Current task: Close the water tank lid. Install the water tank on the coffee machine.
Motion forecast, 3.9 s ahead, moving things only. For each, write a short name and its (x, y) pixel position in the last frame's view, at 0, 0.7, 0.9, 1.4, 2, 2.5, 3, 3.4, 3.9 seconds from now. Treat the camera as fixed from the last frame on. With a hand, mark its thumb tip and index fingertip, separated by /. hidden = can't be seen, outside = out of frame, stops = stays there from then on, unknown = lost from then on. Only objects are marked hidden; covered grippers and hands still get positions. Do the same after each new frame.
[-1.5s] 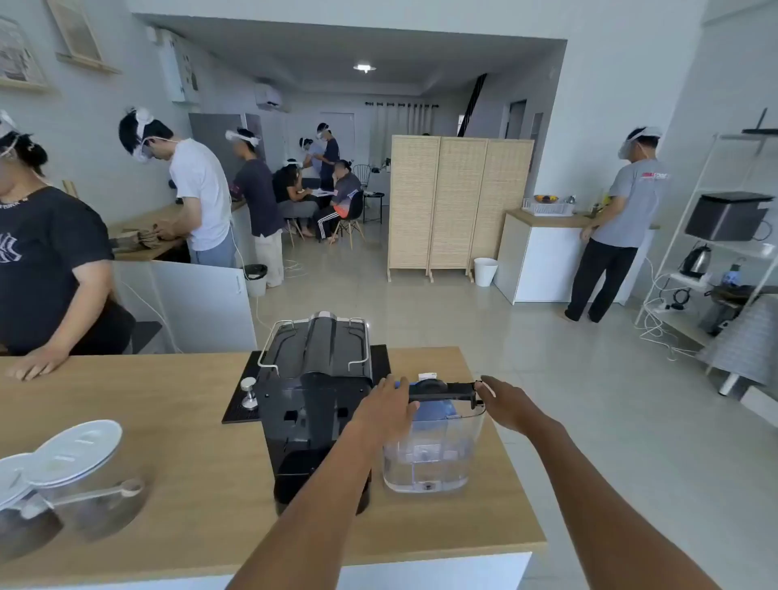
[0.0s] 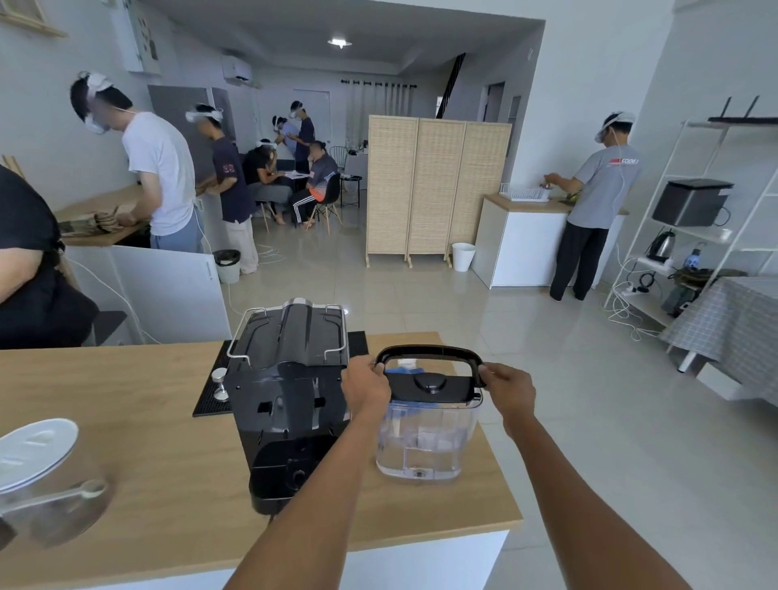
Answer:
clear water tank with black lid: (425, 425) (425, 429) (424, 430) (422, 431) (425, 428) (424, 425) (426, 421) (430, 420) (402, 431)
left hand: (373, 369)/(377, 380) (385, 367)/(388, 358) (391, 382)/(396, 378) (393, 399)/(392, 380) (409, 402)/(392, 371) (409, 404)/(379, 364) (407, 407)/(387, 367) (412, 405)/(389, 357) (377, 419)/(342, 356)
right hand: (483, 369)/(478, 369) (484, 371)/(482, 372) (480, 377)/(478, 374) (476, 398)/(474, 381) (469, 403)/(477, 375) (459, 406)/(473, 374) (453, 419)/(470, 373) (463, 412)/(483, 364) (438, 414)/(464, 354)

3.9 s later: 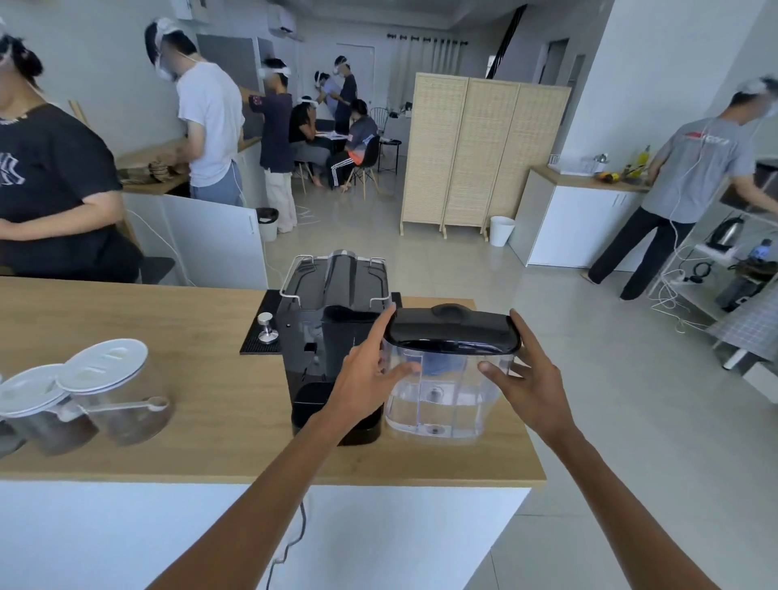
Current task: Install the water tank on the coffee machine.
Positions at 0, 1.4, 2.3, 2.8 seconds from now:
clear water tank with black lid: (445, 377) (325, 368) stops
left hand: (423, 361)/(391, 302) (304, 348)/(273, 304) (300, 354)/(272, 311) (286, 370)/(268, 329)
right hand: (481, 365)/(512, 311) (357, 352)/(387, 311) (355, 354)/(394, 318) (359, 356)/(395, 321)

